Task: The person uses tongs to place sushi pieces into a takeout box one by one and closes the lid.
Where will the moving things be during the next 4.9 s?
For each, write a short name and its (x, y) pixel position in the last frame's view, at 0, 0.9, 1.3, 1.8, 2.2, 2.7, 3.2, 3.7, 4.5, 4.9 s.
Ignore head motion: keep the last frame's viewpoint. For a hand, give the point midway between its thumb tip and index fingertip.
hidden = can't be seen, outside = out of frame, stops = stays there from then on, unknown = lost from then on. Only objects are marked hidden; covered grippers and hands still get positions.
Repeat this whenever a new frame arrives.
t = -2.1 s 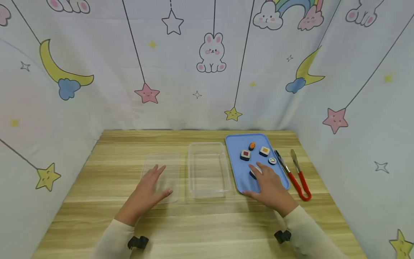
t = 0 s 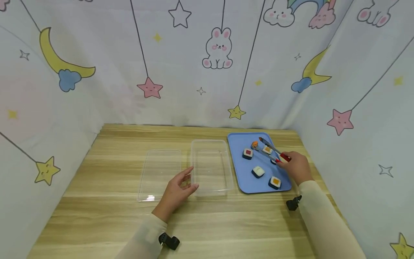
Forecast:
metal tongs with red handles: (279, 157) (275, 150) (249, 147) (223, 153) (219, 152) (220, 152) (239, 145) (274, 158) (272, 161) (272, 156)
small orange-topped sushi: (254, 145) (251, 138) (222, 136) (197, 153) stops
right hand: (274, 158) (270, 151) (246, 149) (221, 154) (218, 153) (219, 154) (236, 148) (271, 159) (270, 163) (269, 157)

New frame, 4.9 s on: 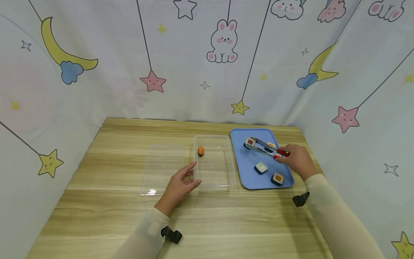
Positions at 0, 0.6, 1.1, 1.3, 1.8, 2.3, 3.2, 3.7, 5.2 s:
metal tongs with red handles: (276, 153) (253, 146) (235, 147) (233, 148) (230, 148) (230, 148) (294, 154) (294, 158) (243, 152)
square sushi with red center: (250, 143) (224, 139) (210, 148) (209, 149) stops
square sushi with orange center: (270, 147) (270, 147) (270, 147) (270, 147) (270, 147) (270, 147) (270, 147) (269, 147) (210, 146)
right hand: (272, 154) (250, 147) (233, 149) (231, 149) (228, 150) (228, 149) (289, 155) (290, 160) (239, 154)

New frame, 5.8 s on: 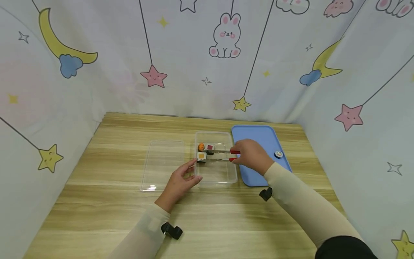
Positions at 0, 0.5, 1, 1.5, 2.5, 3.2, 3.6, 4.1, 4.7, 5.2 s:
metal tongs with red handles: (230, 155) (228, 155) (239, 151) (293, 158) (303, 168) (302, 166) (298, 162) (262, 153) (237, 154) (232, 154)
small round white sushi: (278, 154) (278, 154) (278, 154) (278, 154) (278, 154) (278, 154) (273, 148) (232, 143) (212, 155) (211, 159)
right hand: (228, 158) (226, 156) (237, 152) (288, 159) (298, 169) (298, 168) (294, 163) (259, 155) (234, 157) (231, 156)

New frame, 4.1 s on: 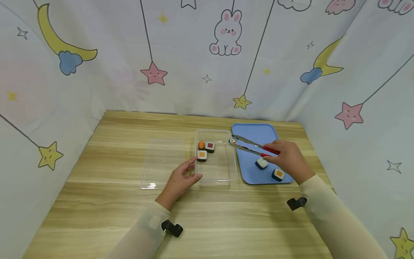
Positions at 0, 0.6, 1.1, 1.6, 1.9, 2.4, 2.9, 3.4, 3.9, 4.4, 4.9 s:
metal tongs with red handles: (262, 151) (237, 153) (232, 152) (258, 141) (285, 158) (291, 173) (290, 170) (283, 157) (253, 152) (231, 160) (227, 159)
small round white sushi: (233, 141) (212, 153) (212, 157) stops
square sushi with pale center: (261, 163) (261, 163) (261, 163) (261, 163) (261, 163) (262, 162) (261, 159) (253, 146) (222, 146) (202, 164) (202, 166)
right hand: (259, 153) (235, 155) (231, 154) (254, 144) (281, 158) (286, 174) (286, 171) (278, 159) (250, 154) (228, 162) (225, 162)

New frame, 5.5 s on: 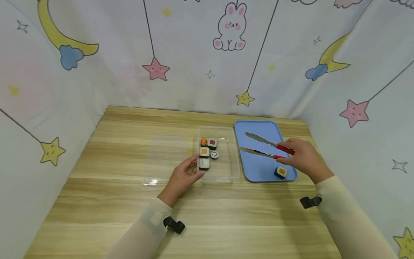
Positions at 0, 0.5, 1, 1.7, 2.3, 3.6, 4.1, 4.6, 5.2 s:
metal tongs with red handles: (276, 152) (306, 179) (310, 183) (290, 162) (252, 156) (269, 142) (306, 161) stops
square sushi with orange center: (281, 173) (281, 173) (280, 171) (260, 150) (222, 154) (217, 164) stops
left hand: (199, 162) (199, 162) (200, 162) (199, 162) (199, 162) (199, 162) (199, 162) (199, 162) (158, 151)
right hand: (271, 154) (302, 179) (305, 184) (287, 163) (249, 158) (264, 145) (298, 162) (299, 160) (200, 155)

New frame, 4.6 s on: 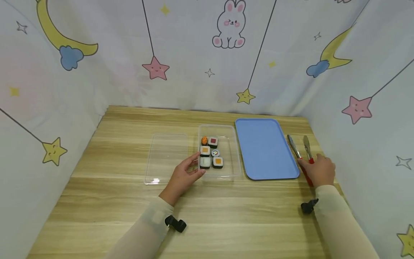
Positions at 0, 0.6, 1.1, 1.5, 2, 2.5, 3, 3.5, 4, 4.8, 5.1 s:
clear plastic lid: (168, 158) (168, 158) (167, 159) (166, 161) (164, 153) (184, 139) (201, 135) (209, 128) (214, 124) (217, 136) (218, 140)
left hand: (199, 160) (158, 150) (156, 152) (152, 152) (148, 146) (161, 134) (176, 130) (183, 124) (187, 126) (191, 135) (191, 139)
right hand: (300, 158) (201, 154) (171, 161) (171, 160) (171, 152) (202, 138) (220, 133) (228, 127) (233, 129) (236, 135) (237, 138)

